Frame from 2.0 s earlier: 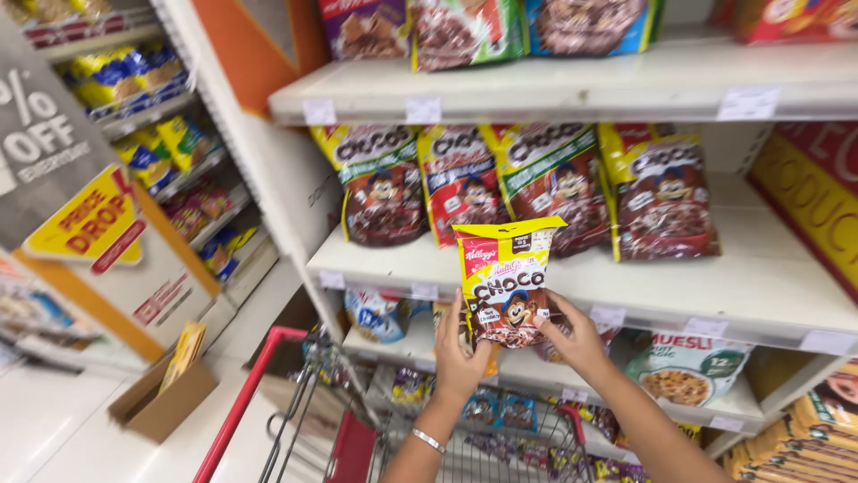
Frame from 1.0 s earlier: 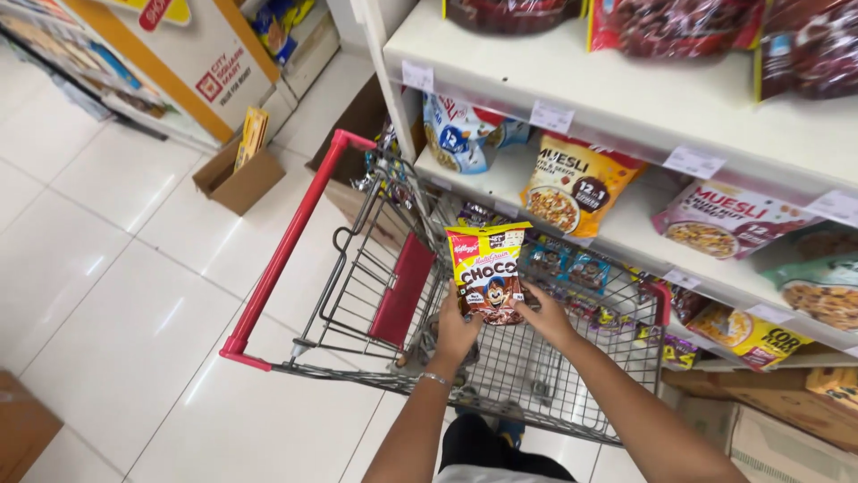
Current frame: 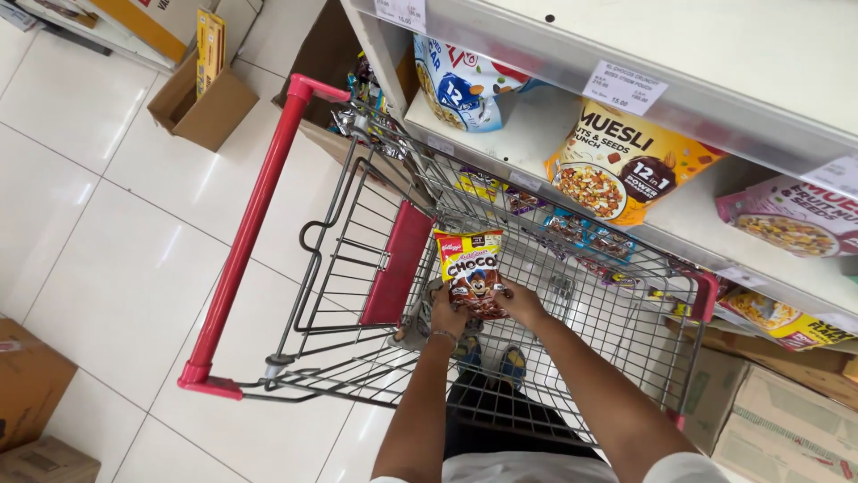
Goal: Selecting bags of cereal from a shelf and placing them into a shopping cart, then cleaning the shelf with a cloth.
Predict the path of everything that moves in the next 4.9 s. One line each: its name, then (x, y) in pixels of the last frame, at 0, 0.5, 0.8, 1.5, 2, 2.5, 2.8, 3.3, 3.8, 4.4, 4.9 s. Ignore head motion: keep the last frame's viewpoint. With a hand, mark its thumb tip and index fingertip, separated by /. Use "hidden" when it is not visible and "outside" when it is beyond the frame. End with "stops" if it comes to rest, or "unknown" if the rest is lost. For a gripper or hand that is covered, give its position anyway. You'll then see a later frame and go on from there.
small yellow and brown Chocos bag: (472, 274) (467, 262) (470, 261) (453, 266) stops
medium yellow and brown Chocos bag: outside outside outside outside outside outside outside outside outside outside (479, 316)
left hand: (464, 307)/(449, 280) (464, 288)/(450, 263) (472, 286)/(452, 262) (503, 250)/(497, 222) (728, 288)/(755, 254) outside outside outside outside outside/(796, 373) (506, 366)/(425, 341)
right hand: (490, 294)/(497, 276) (481, 280)/(484, 263) (480, 274)/(492, 253) (498, 255)/(503, 222) (784, 299)/(788, 253) outside outside outside outside outside (543, 334)/(552, 247)

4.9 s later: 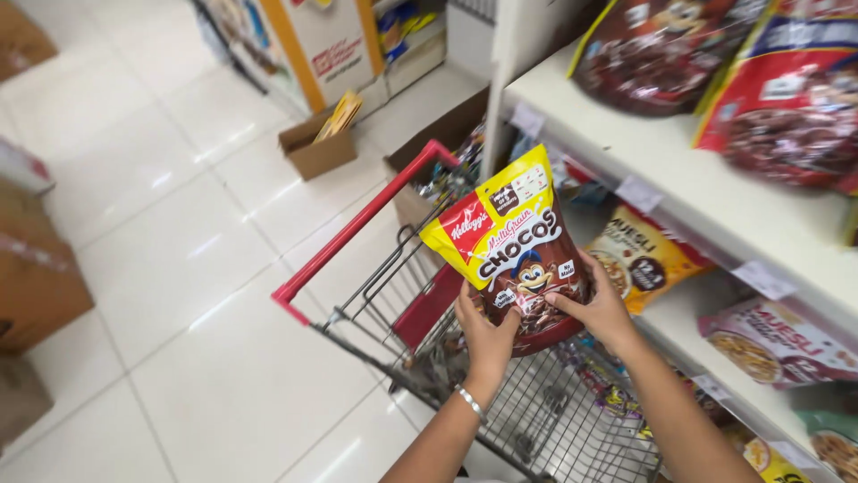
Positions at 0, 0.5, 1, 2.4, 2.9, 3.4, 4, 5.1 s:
medium yellow and brown Chocos bag: (517, 255) (475, 317) (498, 343) (562, 340) stops
large brown Chocos bag with green stripe: outside outside outside outside outside outside outside (575, 260)
left hand: (517, 311)/(468, 276) (478, 333)/(449, 338) (494, 350)/(469, 356) (779, 301)/(781, 279) outside/(832, 174) outside/(778, 159) outside/(832, 201) (563, 342)/(517, 313)
right hand: (549, 299)/(573, 249) (500, 344)/(519, 312) (513, 371)/(531, 354) (765, 328)/(774, 286) outside outside outside (639, 328)/(651, 284)

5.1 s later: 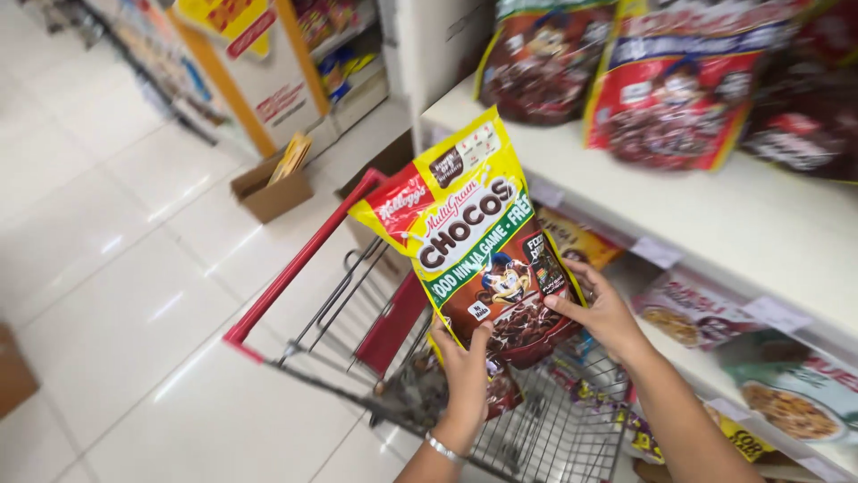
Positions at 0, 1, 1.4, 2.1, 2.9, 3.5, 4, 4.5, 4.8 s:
large brown Chocos bag with green stripe: (480, 248) (452, 346) (455, 344) (457, 325) stops
red Chocos Crunchy Bites bag: outside outside outside outside outside outside outside (602, 265) (494, 303)
left hand: (487, 324)/(448, 306) (465, 384)/(451, 399) (471, 380)/(438, 373) (533, 308)/(519, 284) (844, 215)/(835, 206) (840, 210)/(818, 194) outside/(804, 189) (572, 315)/(567, 300) (476, 337)/(485, 336)
right hand: (549, 301)/(557, 263) (486, 379)/(502, 363) (489, 384)/(504, 353) (535, 311)/(528, 291) outside outside outside (711, 314)/(724, 273) (570, 334)/(577, 302)

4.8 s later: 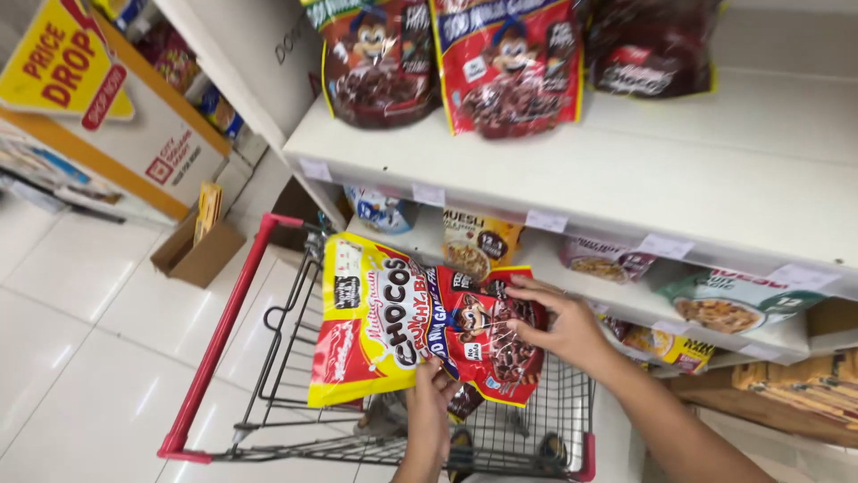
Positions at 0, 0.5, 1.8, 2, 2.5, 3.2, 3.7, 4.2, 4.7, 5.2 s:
red Chocos Crunchy Bites bag: (429, 326) (467, 373) (518, 354) stops
large brown Chocos bag with green stripe: (653, 47) (653, 47) (653, 47) (653, 47) (671, 43) (655, 89) (733, 151) (527, 235) (393, 314) (395, 329)
left hand: (430, 360)/(441, 353) (469, 381)/(481, 383) (529, 303)/(533, 294) (610, 220)/(594, 200) (662, 70)/(641, 22) (631, 80)/(595, 77) (687, 210)/(644, 180) (484, 330)/(462, 274) (391, 369)/(379, 346) (406, 364)/(391, 359)
right hand: (513, 328)/(511, 291) (522, 363)/(518, 349) (527, 317)/(518, 287) (625, 222)/(610, 202) (714, 60)/(720, 61) (694, 72)/(681, 101) (761, 217)/(746, 202) (582, 344)/(582, 259) (450, 370)/(460, 302) (430, 355)/(442, 320)

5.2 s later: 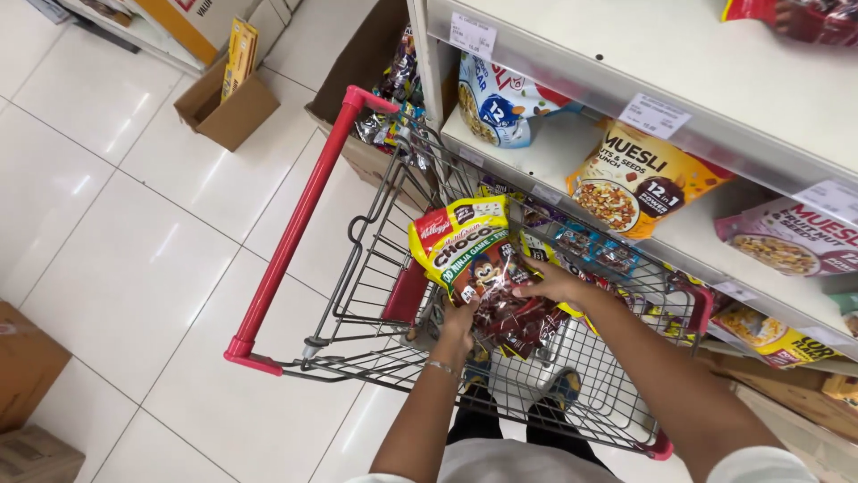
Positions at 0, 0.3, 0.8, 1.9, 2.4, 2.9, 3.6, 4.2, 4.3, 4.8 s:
large brown Chocos bag with green stripe: (476, 260) (477, 258) (482, 256) (647, 280) stops
red Chocos Crunchy Bites bag: (794, 19) (794, 19) (794, 19) outside outside outside (622, 323) (599, 288) (602, 291) (772, 335)
left hand: (480, 296)/(458, 286) (472, 284)/(462, 277) (487, 280)/(462, 268) outside outside/(788, 8) (789, 233)/(701, 153) (600, 350)/(580, 336) (598, 314)/(578, 298) (596, 317)/(580, 303) (660, 313)/(659, 324)
right hand: (515, 295)/(524, 257) (504, 267)/(513, 240) (518, 271)/(519, 249) outside outside outside (637, 302)/(625, 277) (597, 310)/(602, 282) (600, 310)/(606, 283) (685, 311)/(656, 289)

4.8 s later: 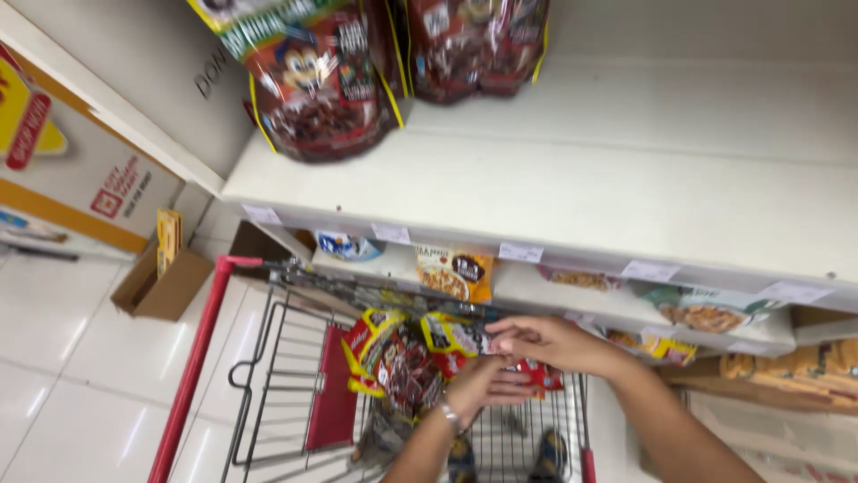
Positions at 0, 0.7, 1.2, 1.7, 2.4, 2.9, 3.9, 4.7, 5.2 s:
large brown Chocos bag with green stripe: (476, 47) (448, 47) (451, 56) (473, 97) (388, 329) (404, 356) (406, 346) stops
brown Chocos bag: hidden hidden hidden hidden hidden hidden (415, 13) (445, 21) (490, 40)
left hand: (506, 351)/(520, 360) (443, 84)/(392, 49) (446, 88)/(407, 65) (478, 159)/(444, 145) (390, 410)/(359, 370) (386, 384)/(380, 377) (388, 293)/(342, 270) (444, 37)/(385, 9) (456, 42)/(435, 31)
right hand: (504, 346)/(488, 332) (484, 77)/(536, 25) (474, 76)/(510, 26) (545, 125)/(559, 107) (468, 367)/(465, 302) (418, 360)/(427, 323) (411, 312)/(400, 294) (474, 22)/outside (515, 18)/(534, 19)

